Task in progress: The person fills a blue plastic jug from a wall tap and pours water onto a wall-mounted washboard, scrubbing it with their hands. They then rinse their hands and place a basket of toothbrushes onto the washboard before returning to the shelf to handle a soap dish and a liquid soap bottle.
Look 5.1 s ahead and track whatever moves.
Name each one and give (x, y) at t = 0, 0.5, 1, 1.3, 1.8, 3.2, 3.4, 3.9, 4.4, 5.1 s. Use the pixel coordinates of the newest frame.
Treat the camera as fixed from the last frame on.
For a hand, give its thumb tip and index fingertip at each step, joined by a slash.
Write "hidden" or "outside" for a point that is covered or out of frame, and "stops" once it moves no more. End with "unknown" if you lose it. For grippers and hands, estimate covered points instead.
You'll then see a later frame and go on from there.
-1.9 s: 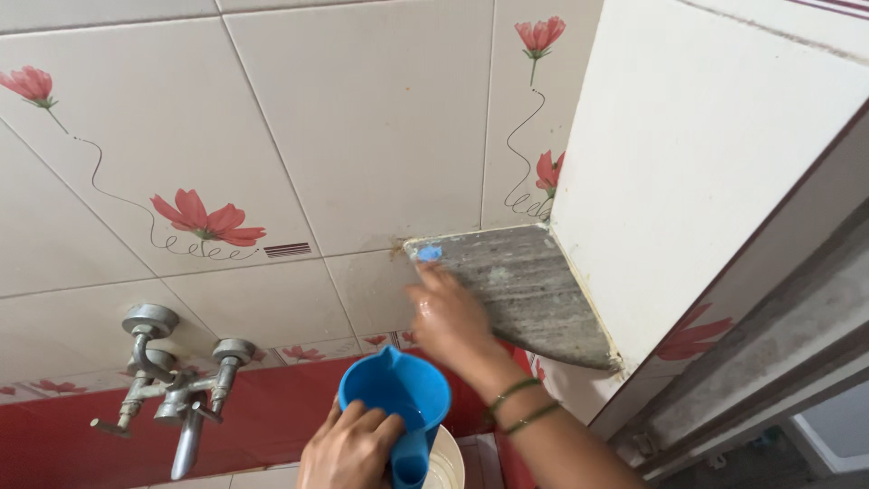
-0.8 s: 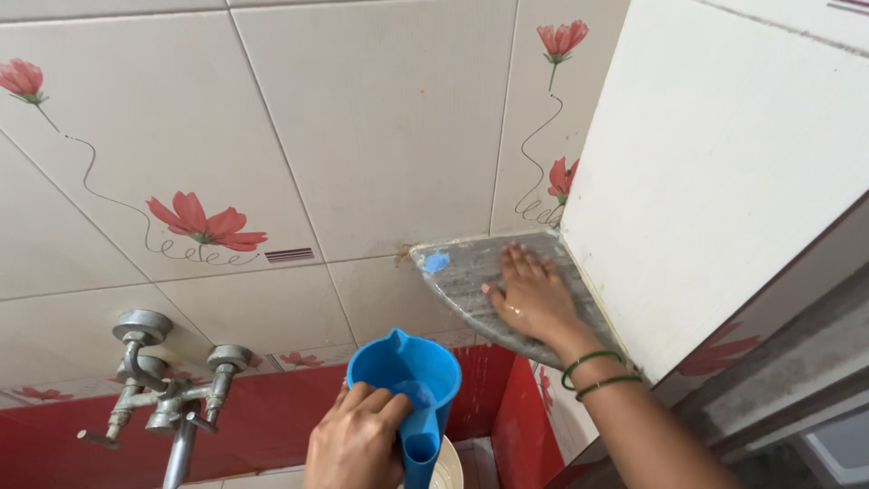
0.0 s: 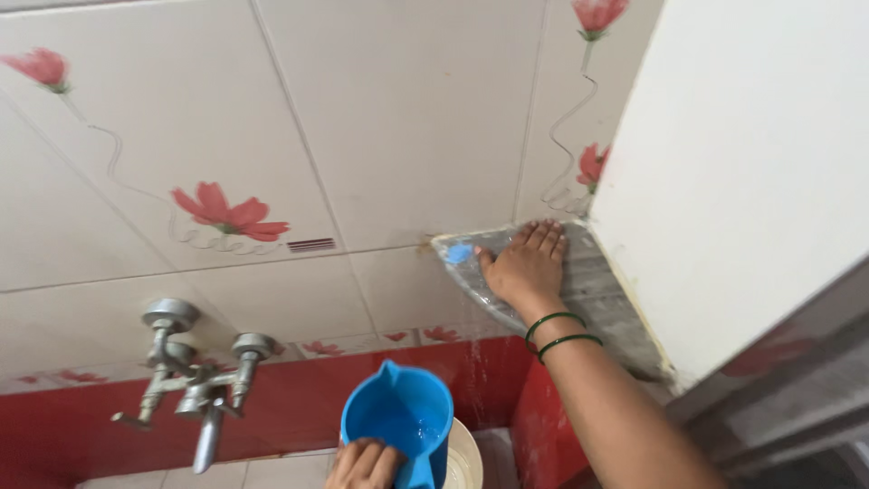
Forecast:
blue plastic jug: (398, 418) (390, 425) (426, 415) (465, 395) (591, 326) (580, 373) (562, 361) (468, 358) (480, 272) (377, 359)
left hand: (404, 458)/(397, 446) (388, 468)/(390, 449) (413, 467)/(421, 448) (440, 442)/(445, 434) (520, 331)/(543, 278) (513, 285)/(510, 258) (483, 268)/(507, 250) (463, 347)/(472, 341) (473, 269)/(482, 265) (378, 382)/(375, 376)
right hand: (483, 247)/(537, 220) (423, 286)/(427, 287) (445, 341)/(440, 292) (519, 337)/(510, 289) (618, 308)/(628, 304) (587, 341)/(620, 350) (562, 322)/(602, 324) (531, 291)/(524, 286) (534, 246)/(527, 263) (518, 273)/(568, 240)

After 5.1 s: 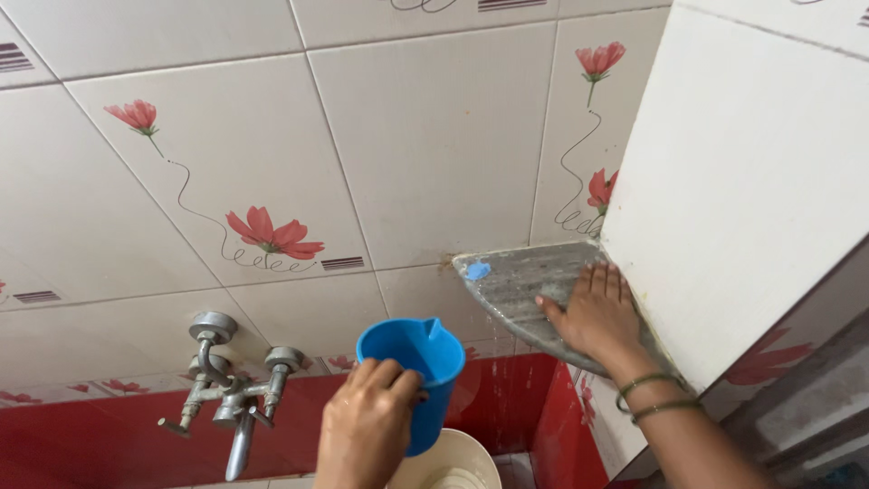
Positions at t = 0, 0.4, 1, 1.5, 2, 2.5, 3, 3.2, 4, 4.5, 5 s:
blue plastic jug: (414, 374) (416, 413) (400, 416) (389, 452) (388, 466) (445, 345) (430, 344) (376, 389) (403, 381) (422, 402) (397, 413)
left hand: (415, 395)/(413, 389) (421, 446)/(415, 430) (407, 450)/(400, 433) outside/(390, 473) outside (519, 396)/(513, 398) (420, 363)/(427, 358) (376, 396)/(377, 382) (404, 404)/(409, 386) (426, 425)/(428, 407) (403, 448)/(404, 424)
right hand: (543, 296)/(590, 265) (506, 274)/(551, 246) (546, 272)/(583, 245) (410, 351)/(421, 310) (413, 318)/(408, 316) (539, 317)/(536, 293) (533, 284)/(579, 255) (498, 280)/(539, 254) (528, 320)/(492, 286) (508, 294)/(482, 275) (450, 282)/(490, 253)

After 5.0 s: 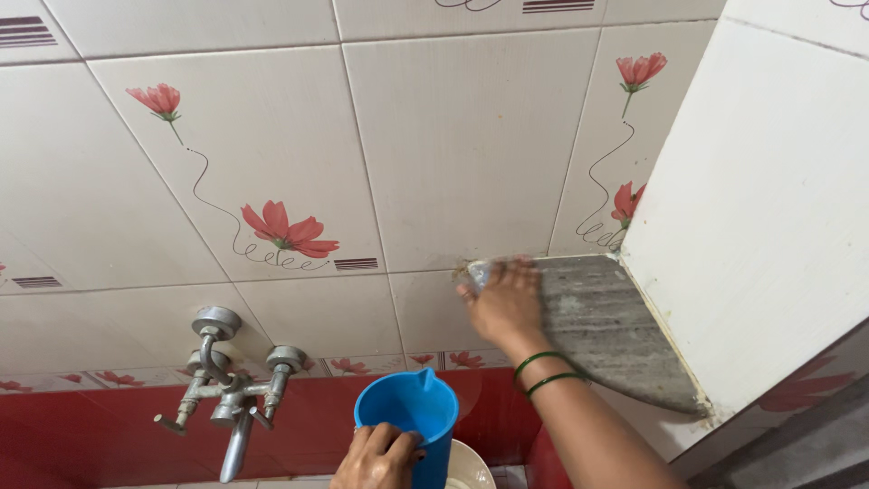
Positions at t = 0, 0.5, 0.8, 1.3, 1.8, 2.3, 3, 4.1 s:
blue plastic jug: (409, 418) (402, 420) (391, 442) (440, 452) (442, 455) (442, 418) (498, 408) (468, 297)
left hand: (415, 455)/(416, 430) (410, 454)/(409, 434) (398, 479)/(398, 463) (437, 466)/(432, 466) (451, 448)/(448, 453) (398, 423)/(386, 386) (453, 414)/(443, 374) (538, 269)/(529, 259)
right hand: (464, 285)/(504, 257) (441, 323)/(446, 321) (433, 333)/(430, 320) (457, 412)/(443, 395) (474, 420)/(466, 405) (479, 375)/(476, 362) (472, 407)/(471, 408) (547, 352)/(583, 297)

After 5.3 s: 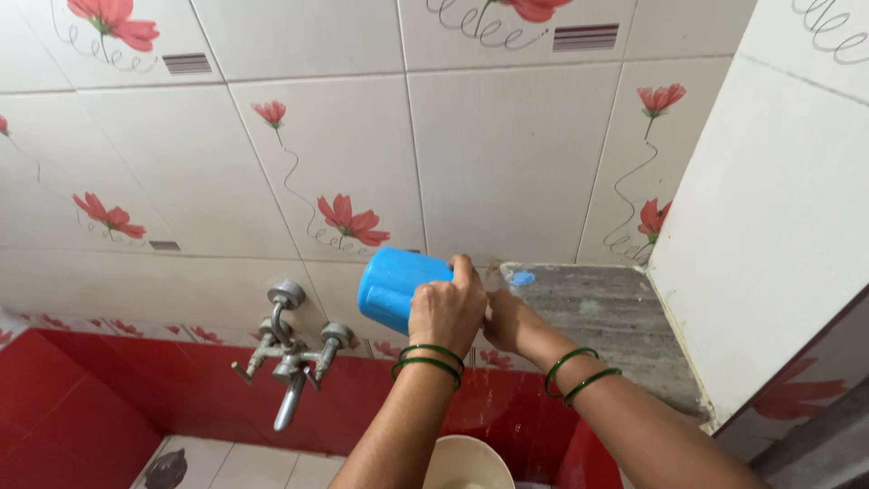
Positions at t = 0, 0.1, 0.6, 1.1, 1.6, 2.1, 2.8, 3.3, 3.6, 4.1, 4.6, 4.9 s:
blue plastic jug: (405, 289) (405, 290) (398, 318) (420, 383) (428, 421) (449, 427) (428, 421) hidden hidden hidden hidden hidden
left hand: (459, 293)/(453, 278) (459, 293)/(453, 276) (419, 302)/(412, 277) (398, 404)/(381, 386) (406, 459)/(390, 425) (434, 462)/(429, 431) (420, 423)/(422, 400) (428, 372)/(424, 345) (475, 338)/(469, 329) (478, 305)/(493, 297) (493, 317)/(475, 299) (466, 336)/(445, 318)
right hand: (487, 320)/(483, 318) (488, 319)/(483, 320) (458, 319)/(464, 323) (440, 423)/(432, 413) (442, 428)/(435, 428) (456, 436)/(451, 431) (436, 402)/(432, 402) (460, 347)/(485, 288) (543, 329)/(607, 315) (457, 311)/(450, 292) (501, 280)/(532, 238) (534, 276)/(575, 260)

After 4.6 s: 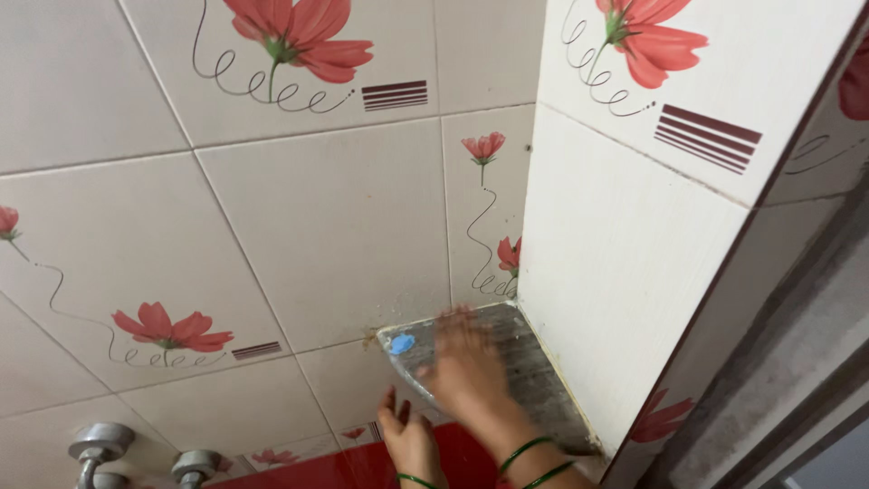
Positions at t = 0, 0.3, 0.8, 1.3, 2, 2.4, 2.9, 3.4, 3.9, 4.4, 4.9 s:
left hand: (419, 405)/(394, 386) (392, 433)/(363, 416) (367, 432)/(368, 409) (292, 473)/(295, 446) outside outside unknown
right hand: (422, 367)/(445, 310) (455, 350)/(490, 321) (389, 420)/(372, 410) (327, 438)/(322, 434) outside outside unknown

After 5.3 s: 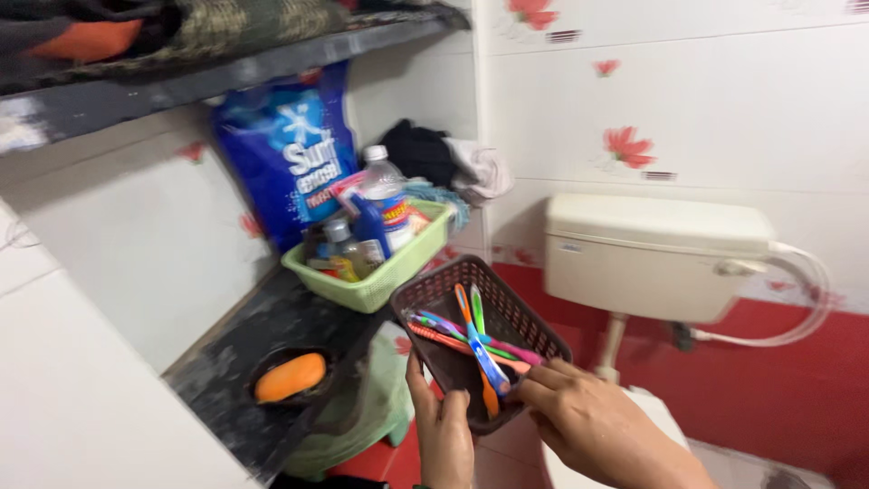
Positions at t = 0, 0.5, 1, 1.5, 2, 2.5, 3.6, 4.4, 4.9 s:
brown plastic basket: (478, 340) outside outside hidden hidden hidden hidden hidden hidden
bunch of colorful toothbrushes: (472, 345) outside outside hidden hidden hidden hidden hidden hidden
left hand: (460, 394)/(425, 344) outside outside unknown
right hand: (538, 412)/(519, 396) outside outside unknown

